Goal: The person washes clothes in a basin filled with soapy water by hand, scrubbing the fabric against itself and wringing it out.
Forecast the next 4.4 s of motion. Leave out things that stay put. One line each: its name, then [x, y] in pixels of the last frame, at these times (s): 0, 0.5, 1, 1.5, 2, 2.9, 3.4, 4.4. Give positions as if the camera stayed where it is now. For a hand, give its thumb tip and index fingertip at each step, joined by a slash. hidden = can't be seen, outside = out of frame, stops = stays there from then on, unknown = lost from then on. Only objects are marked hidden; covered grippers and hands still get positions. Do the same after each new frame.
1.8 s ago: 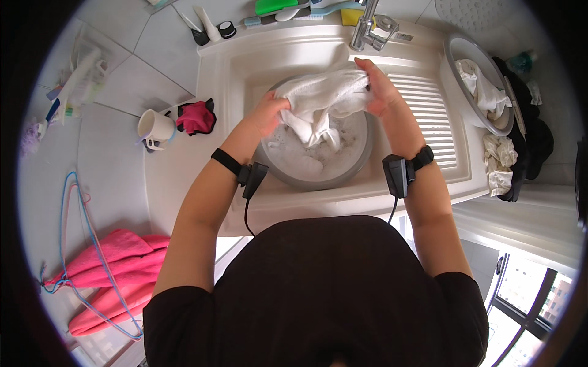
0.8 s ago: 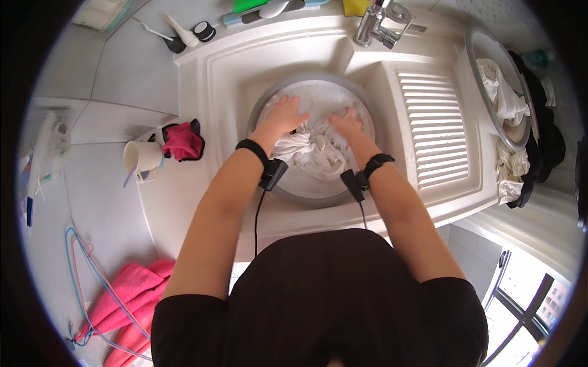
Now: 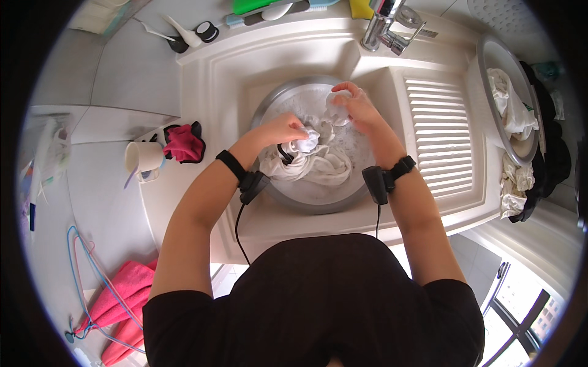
white garment with black trim: [311, 165] [314, 171] [300, 150] [329, 162] stops
small white cloth: [308, 140] [308, 143] [318, 172] [306, 131] [307, 137] [321, 121] stops
left hand: [306, 140]/[297, 142] [305, 153]/[305, 149] [312, 182]/[315, 177] [296, 118]/[300, 117] [288, 126]/[301, 125] [306, 108]/[319, 104] [309, 122]/[319, 119] [319, 106]/[327, 111]
right hand: [333, 100]/[329, 91] [334, 157]/[332, 154] [319, 137]/[303, 123] [330, 124]/[326, 115] [331, 127]/[327, 119] [331, 101]/[331, 89] [322, 126]/[330, 128] [331, 107]/[331, 112]

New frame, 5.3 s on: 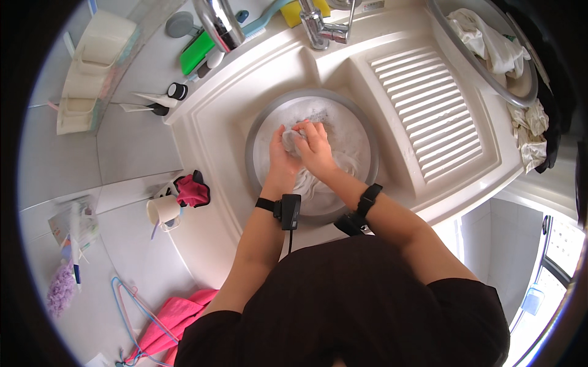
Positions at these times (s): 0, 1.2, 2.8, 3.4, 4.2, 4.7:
small white cloth: [293, 140] [305, 136] [299, 139] [289, 140] hidden hidden
left hand: [283, 129]/[300, 125] [297, 130]/[306, 126] [294, 129]/[303, 129] [289, 131]/[301, 129] [302, 142]/[307, 139] [301, 136]/[307, 136]
right hand: [296, 141]/[294, 131] [305, 144]/[308, 124] [292, 139]/[299, 136] [293, 143]/[295, 132] [289, 155]/[296, 147] [311, 145]/[316, 138]

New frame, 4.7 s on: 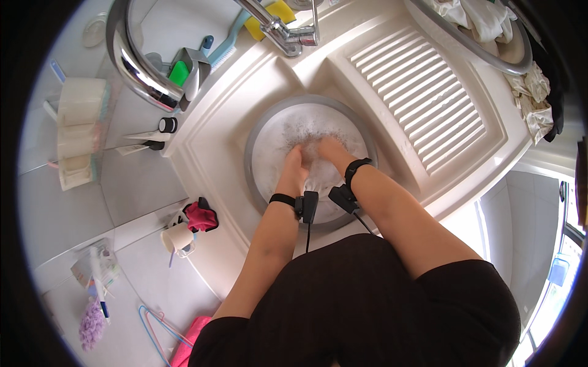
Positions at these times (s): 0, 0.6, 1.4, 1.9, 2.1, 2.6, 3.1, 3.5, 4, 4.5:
white garment with black trim: [319, 179] [319, 179] [319, 179] [319, 179] [319, 179] [319, 179] [319, 179] [319, 179] [307, 189] [293, 212]
small white cloth: hidden [283, 185] hidden hidden hidden hidden [329, 183] [514, 77] [501, 76] [501, 76]
left hand: [299, 144]/[305, 143] [262, 162]/[285, 153] [242, 161]/[265, 150] [250, 154]/[269, 145] [255, 153]/[273, 145] [268, 158]/[281, 152] [277, 158]/[314, 140] [263, 168]/[277, 160] [291, 207]/[279, 194] [274, 179]/[276, 177]
right hand: [310, 151]/[314, 142] [273, 189]/[276, 175] [240, 205]/[253, 188] [234, 183]/[245, 177] [238, 181]/[248, 178] [264, 183]/[273, 178] [329, 187]/[317, 158] [493, 68]/[509, 62] [418, 108]/[420, 93] [301, 194]/[294, 178]

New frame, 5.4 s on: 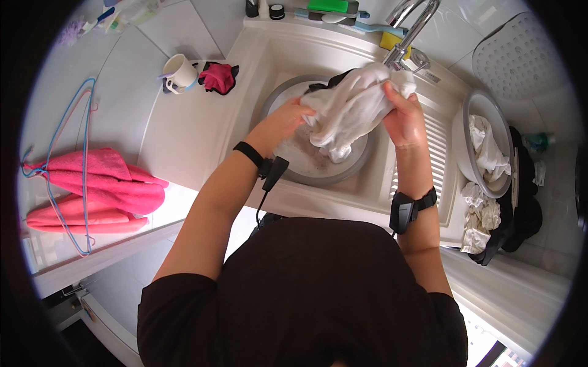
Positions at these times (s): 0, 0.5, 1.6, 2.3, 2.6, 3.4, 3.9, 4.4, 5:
white garment with black trim: [349, 108] [327, 115] [323, 131] [327, 123] [337, 113] [332, 123] [312, 148] [345, 118] [345, 132]
left hand: [315, 113]/[320, 103] [288, 74]/[298, 59] [318, 145]/[319, 125] [310, 107]/[321, 114] [299, 107]/[320, 114] [304, 110]/[306, 105] [301, 150]/[297, 147] [308, 102]/[324, 110] [312, 107]/[321, 114]
right hand: [387, 85]/[384, 76] [364, 119]/[361, 117] [322, 146]/[328, 131] [328, 124]/[326, 115] [303, 127]/[318, 113] [339, 116]/[350, 114] [322, 151]/[323, 147] [302, 124]/[312, 115] [306, 119]/[310, 120]

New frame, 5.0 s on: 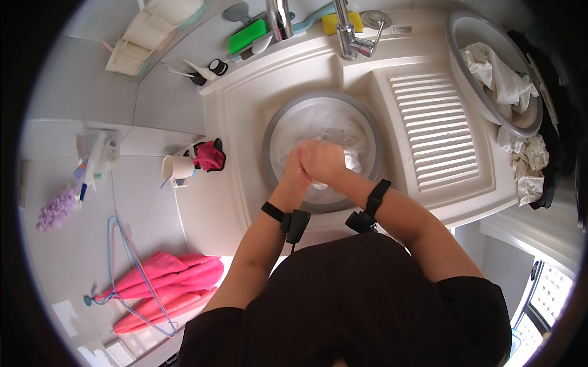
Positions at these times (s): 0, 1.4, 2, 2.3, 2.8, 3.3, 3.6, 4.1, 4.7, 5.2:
white garment with black trim: [331, 163] [326, 166] [334, 166] [323, 156] [319, 156] [324, 153] [330, 150] [336, 165] [329, 157] [328, 152]
left hand: [301, 139]/[315, 139] [306, 162]/[309, 148] [297, 176]/[298, 175] [262, 158]/[267, 153] [246, 150]/[252, 145] [280, 136]/[287, 135] [306, 129]/[304, 128] [333, 164]/[326, 151] [306, 134]/[316, 133] [305, 139]/[318, 134]
right hand: [302, 153]/[307, 150] [344, 163]/[344, 160] [367, 145]/[370, 140] [367, 109]/[361, 112] [360, 101]/[354, 100] [347, 115]/[346, 111] [343, 115]/[343, 116] [340, 158]/[334, 144] [326, 147]/[316, 137] [306, 158]/[309, 147]

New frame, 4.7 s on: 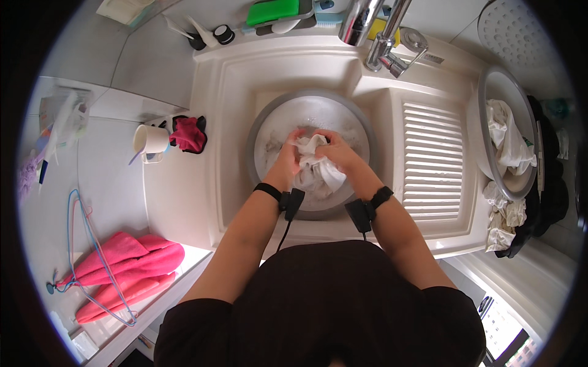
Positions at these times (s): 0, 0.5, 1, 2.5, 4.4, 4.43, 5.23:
left hand: [298, 132]/[308, 132] [298, 140]/[314, 138] [306, 136]/[314, 140] [307, 133]/[325, 138] [264, 138]/[287, 143] [269, 138]/[291, 142] [310, 123]/[315, 123]
right hand: [318, 153]/[309, 140] [296, 163]/[301, 151] [323, 135]/[325, 135] [303, 158]/[313, 143] [365, 127]/[360, 124] [362, 127]/[356, 123] [320, 161]/[332, 154]

